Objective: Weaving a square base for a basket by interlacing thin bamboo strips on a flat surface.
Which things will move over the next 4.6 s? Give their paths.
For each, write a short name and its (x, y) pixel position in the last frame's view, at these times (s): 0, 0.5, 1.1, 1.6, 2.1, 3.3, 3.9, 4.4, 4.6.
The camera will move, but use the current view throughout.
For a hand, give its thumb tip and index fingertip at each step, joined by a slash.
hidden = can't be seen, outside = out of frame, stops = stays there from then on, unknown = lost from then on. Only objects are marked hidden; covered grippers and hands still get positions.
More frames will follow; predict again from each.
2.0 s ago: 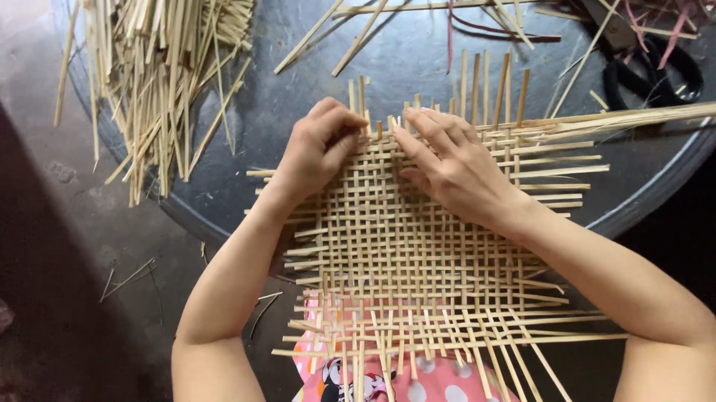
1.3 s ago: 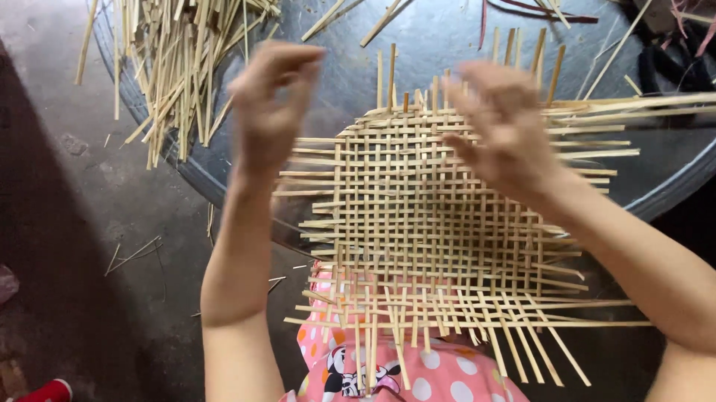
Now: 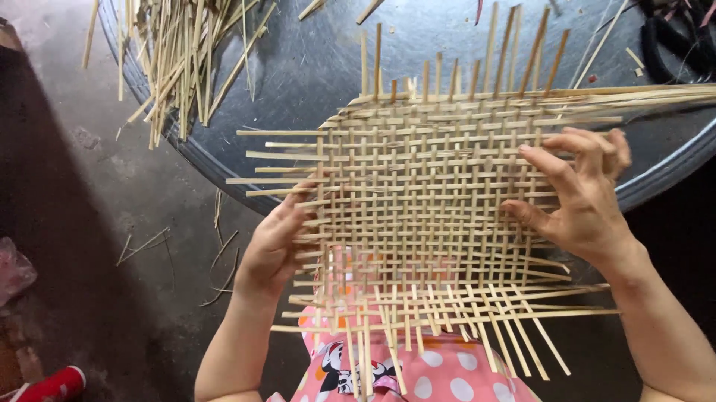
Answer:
woven bamboo lattice base: (425, 201) (422, 150) (467, 188) (466, 191) (452, 191) (474, 190) (480, 181) (467, 182) (460, 175)
left hand: (303, 206)/(318, 180) (268, 208)/(254, 172) (308, 216)/(312, 180) (300, 240)/(320, 174) (319, 201)/(314, 149) (361, 288)/(371, 281) (367, 271)/(366, 267) (355, 279)/(363, 273) (360, 315)/(366, 285)
right hand: (506, 210)/(523, 156) (668, 150)/(661, 146) (605, 276)/(613, 222) (587, 251)/(603, 225) unknown

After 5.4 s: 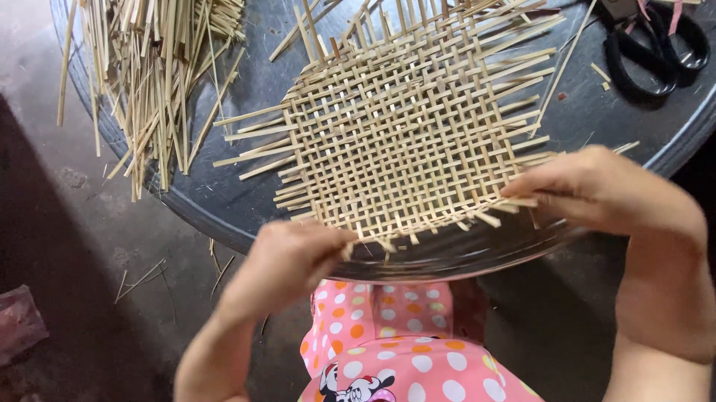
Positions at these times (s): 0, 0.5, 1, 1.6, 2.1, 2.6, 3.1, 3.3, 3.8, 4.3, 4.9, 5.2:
woven bamboo lattice base: (397, 136) (388, 131) (390, 130) (401, 140) (390, 144) (397, 136) (395, 132) (395, 134) (392, 143) (388, 132) (385, 149) (388, 148)
left hand: (345, 254)/(357, 244) (344, 231)/(341, 236) (343, 229)/(341, 234) (329, 318)/(353, 258) (328, 257)/(344, 197) (294, 46)/(297, 36) (342, 72)/(324, 61) (343, 76)/(327, 52) (340, 83)/(326, 55) outside (125, 17)/(119, 17) (132, 26)/(131, 31)
right hand: (527, 205)/(508, 197) (496, 178)/(505, 192) (496, 179)/(503, 192) (633, 254)/(547, 183) (536, 270)/(470, 229) (379, 140)/(342, 100) (341, 56)/(336, 40) (343, 52)/(338, 43) (340, 53)/(336, 46) (341, 52)/(327, 36) (347, 73)/(334, 64) (344, 74)/(333, 67)

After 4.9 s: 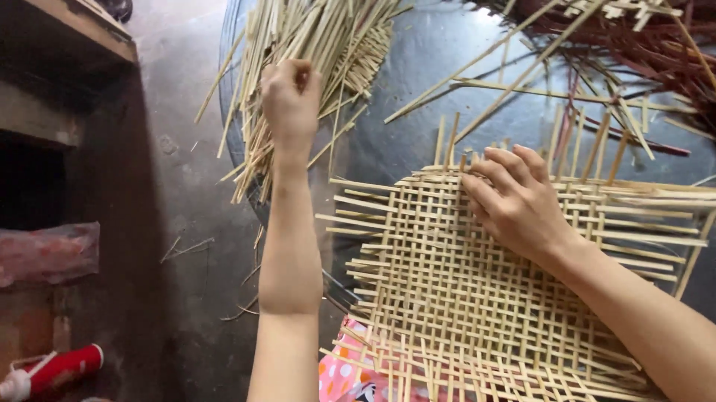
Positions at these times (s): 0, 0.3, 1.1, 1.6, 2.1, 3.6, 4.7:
woven bamboo lattice base: (479, 274) (481, 273) (480, 274) (482, 268) (487, 272) (487, 267) (555, 310)
left hand: (316, 74)/(312, 72) (315, 78)/(312, 81) (306, 75)/(303, 79) (316, 78)/(314, 80) (314, 74)/(312, 70) (310, 77)/(309, 65) (452, 238)/(445, 213)
right hand: (473, 191)/(466, 181) (470, 191)/(463, 182) (473, 197)/(463, 185) (470, 193)/(465, 183) (473, 194)/(472, 182) (474, 191)/(472, 175) outside

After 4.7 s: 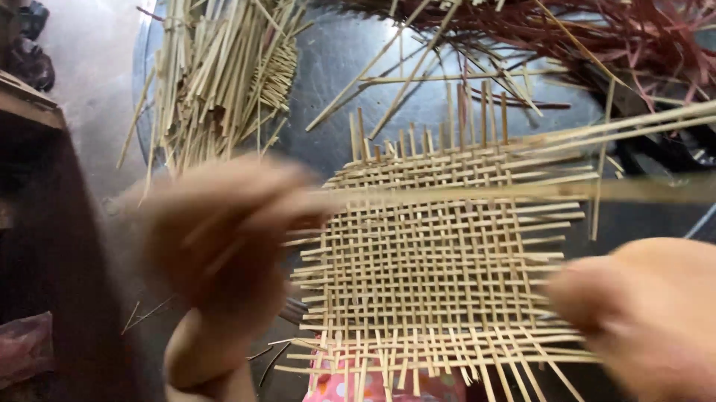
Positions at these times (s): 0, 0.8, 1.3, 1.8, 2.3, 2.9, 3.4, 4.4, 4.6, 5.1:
long thin bamboo strip: (503, 194) (571, 148) (546, 146) (545, 138) (544, 130) (540, 131) (531, 107) (535, 124) (538, 121) (533, 126)
left hand: (306, 209)/(295, 188) (373, 143)/(377, 135) (370, 152)/(377, 144) (367, 152)/(373, 145) (366, 154)/(373, 146) (365, 153)/(375, 144) (367, 151)/(374, 145) (367, 158)/(375, 149) stops
right hand: (519, 339)/(545, 344) (416, 138)/(420, 140) (406, 141)/(408, 138) (394, 148)/(397, 145) (392, 139)/(393, 143) (394, 145)/(393, 148) (383, 151)/(389, 146) (386, 154)/(388, 152) (387, 155)/(391, 156) (380, 158)/(391, 156)

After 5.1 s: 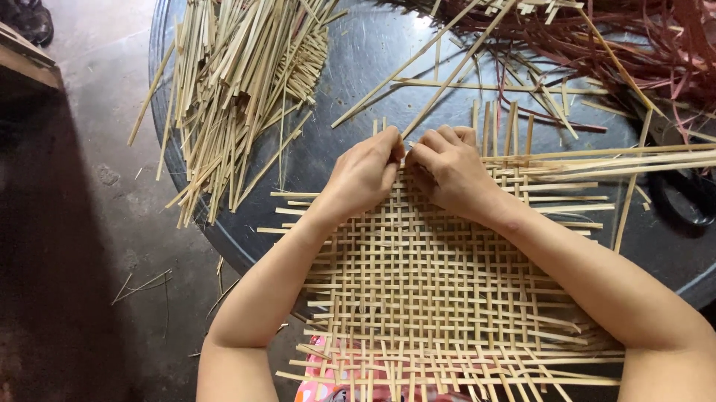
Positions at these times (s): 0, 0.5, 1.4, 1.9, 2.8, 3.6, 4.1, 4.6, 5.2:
woven bamboo lattice base: (431, 262) (430, 263) (427, 258) (428, 265) (429, 266) (436, 276) stops
long thin bamboo strip: (573, 153) (575, 157) (586, 152) (606, 124) (589, 168) (574, 140) (605, 172) (618, 174) (599, 242)
left hand: (392, 166)/(400, 158) (394, 164)/(398, 146) (392, 160)/(404, 159) (410, 163)/(410, 167) (409, 165)/(409, 166) (401, 170)/(417, 166) (415, 168)/(422, 168) (415, 166)/(419, 169) (411, 172)/(415, 165)
right hand: (404, 166)/(416, 165) (410, 167)/(415, 163) (436, 159)/(433, 155) (463, 153)/(460, 160) (422, 157)/(420, 151) (415, 143)/(420, 154) (414, 137)/(403, 144) (422, 158)/(414, 145) (426, 162)/(426, 153)

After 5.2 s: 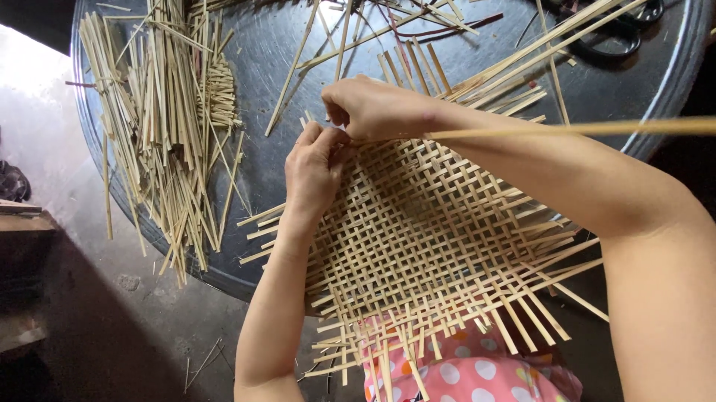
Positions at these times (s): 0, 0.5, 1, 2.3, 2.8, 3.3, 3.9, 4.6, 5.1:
woven bamboo lattice base: (408, 231) (409, 230) (407, 232) (409, 232) (406, 227) (399, 226) (397, 227) (389, 226) (394, 220)
long thin bamboo strip: (537, 131) (536, 121) (521, 96) (513, 55) (506, 57) (486, 54) (483, 59) (494, 54) (505, 54)
left hand: (345, 149)/(345, 141) (348, 144)/(339, 144) (345, 146)/(338, 145) (342, 147)/(343, 148) (352, 143)/(347, 141) (344, 142)/(341, 142) (303, 136)/(313, 135) (337, 141)/(340, 138) (352, 141)/(356, 131)
right hand: (349, 135)/(345, 127) (360, 131)/(350, 133) (358, 135)/(355, 126) (367, 134)/(369, 136) (364, 132)/(366, 136) (366, 138)/(362, 144) (368, 143)/(359, 146) (358, 141)/(364, 137) (397, 110)/(390, 112)

